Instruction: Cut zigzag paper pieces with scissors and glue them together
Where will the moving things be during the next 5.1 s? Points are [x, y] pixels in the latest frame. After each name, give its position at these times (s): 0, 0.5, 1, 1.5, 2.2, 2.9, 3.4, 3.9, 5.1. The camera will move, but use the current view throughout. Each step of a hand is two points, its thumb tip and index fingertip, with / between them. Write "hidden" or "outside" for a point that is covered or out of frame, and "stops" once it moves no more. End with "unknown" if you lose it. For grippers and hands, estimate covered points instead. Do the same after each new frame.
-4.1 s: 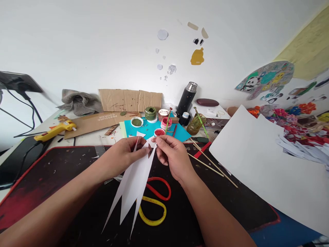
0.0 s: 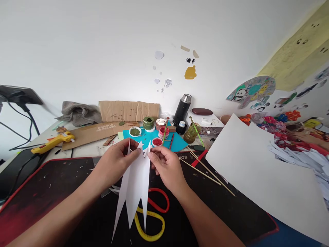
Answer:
white zigzag paper piece with red back: [135, 180] [134, 182] [134, 185] [134, 185] [137, 182] [139, 182] stops
left hand: [144, 146]/[136, 153] [145, 148]/[139, 154] [145, 149]/[139, 155] [145, 150]/[140, 155] [146, 149]/[142, 154] [146, 149]/[143, 152] [147, 147]/[144, 154] [146, 149]/[145, 155] [144, 150]/[143, 149]
right hand: [147, 152]/[148, 153] [146, 156]/[145, 156] [146, 157]/[145, 157] [146, 157]/[145, 158] [146, 157]/[146, 160] stops

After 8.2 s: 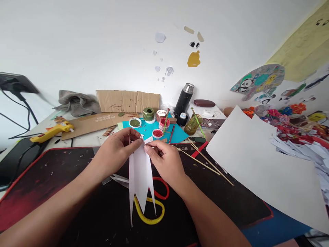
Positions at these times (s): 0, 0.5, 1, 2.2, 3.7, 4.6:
white zigzag paper piece with red back: [141, 173] [137, 174] [135, 175] [126, 184] [125, 184] [130, 182]
left hand: [145, 138]/[140, 140] [143, 138]/[140, 140] [147, 137]/[142, 144] [149, 146]/[147, 140] [150, 146]/[146, 140] [149, 152]/[135, 155]
right hand: [145, 147]/[144, 151] [147, 144]/[145, 147] [154, 135]/[147, 145] [153, 138]/[153, 142] [147, 145]/[149, 149] [154, 136]/[155, 142]

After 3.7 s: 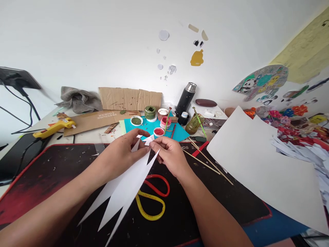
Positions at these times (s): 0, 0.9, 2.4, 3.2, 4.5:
white zigzag paper piece with red back: [126, 181] [131, 179] [133, 161] [126, 176] [133, 163]
left hand: [152, 144]/[148, 138] [151, 150]/[137, 153] [147, 137]/[140, 137] [153, 152]/[141, 148] [149, 140]/[144, 137]
right hand: [149, 143]/[151, 147] [156, 134]/[156, 140] [155, 135]/[155, 143] [157, 134]/[154, 140] [153, 138]/[154, 144]

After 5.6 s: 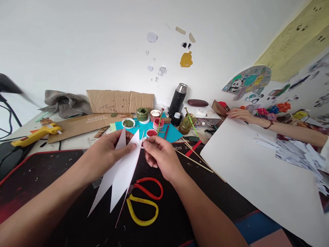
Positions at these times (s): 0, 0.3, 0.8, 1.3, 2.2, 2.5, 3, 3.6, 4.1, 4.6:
white zigzag paper piece with red back: [122, 172] [123, 171] [124, 169] [122, 167] [119, 171] [119, 173] [116, 179] [116, 181] [118, 179] [119, 172]
left hand: [139, 147]/[134, 143] [139, 148]/[136, 142] [139, 145]/[133, 140] [138, 140]/[134, 138] [137, 142]/[133, 143] [136, 145]/[134, 144] [133, 148]/[132, 149] [137, 143]/[134, 149] [142, 141]/[140, 147] [140, 135]/[133, 143]

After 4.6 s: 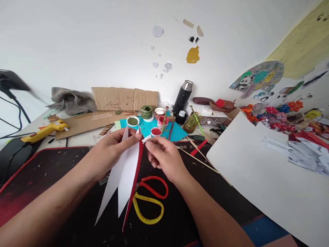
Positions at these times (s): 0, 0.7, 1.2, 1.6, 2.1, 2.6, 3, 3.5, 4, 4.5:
white zigzag paper piece with red back: [125, 170] [136, 166] [140, 165] [138, 165] [142, 163] [139, 164] [138, 167] stops
left hand: [147, 134]/[139, 142] [146, 134]/[139, 140] [142, 139]/[139, 139] [143, 139]/[140, 138] [145, 142]/[138, 147] [143, 141]/[136, 147] [143, 142]/[136, 148] [144, 142]/[138, 148] [143, 138]/[141, 145] [142, 139]/[143, 146]
right hand: [144, 140]/[146, 147] [139, 149]/[141, 146] [145, 145]/[144, 146] [144, 146]/[147, 149] [149, 143]/[152, 149] [147, 146]/[150, 152] [146, 147]/[147, 151] stops

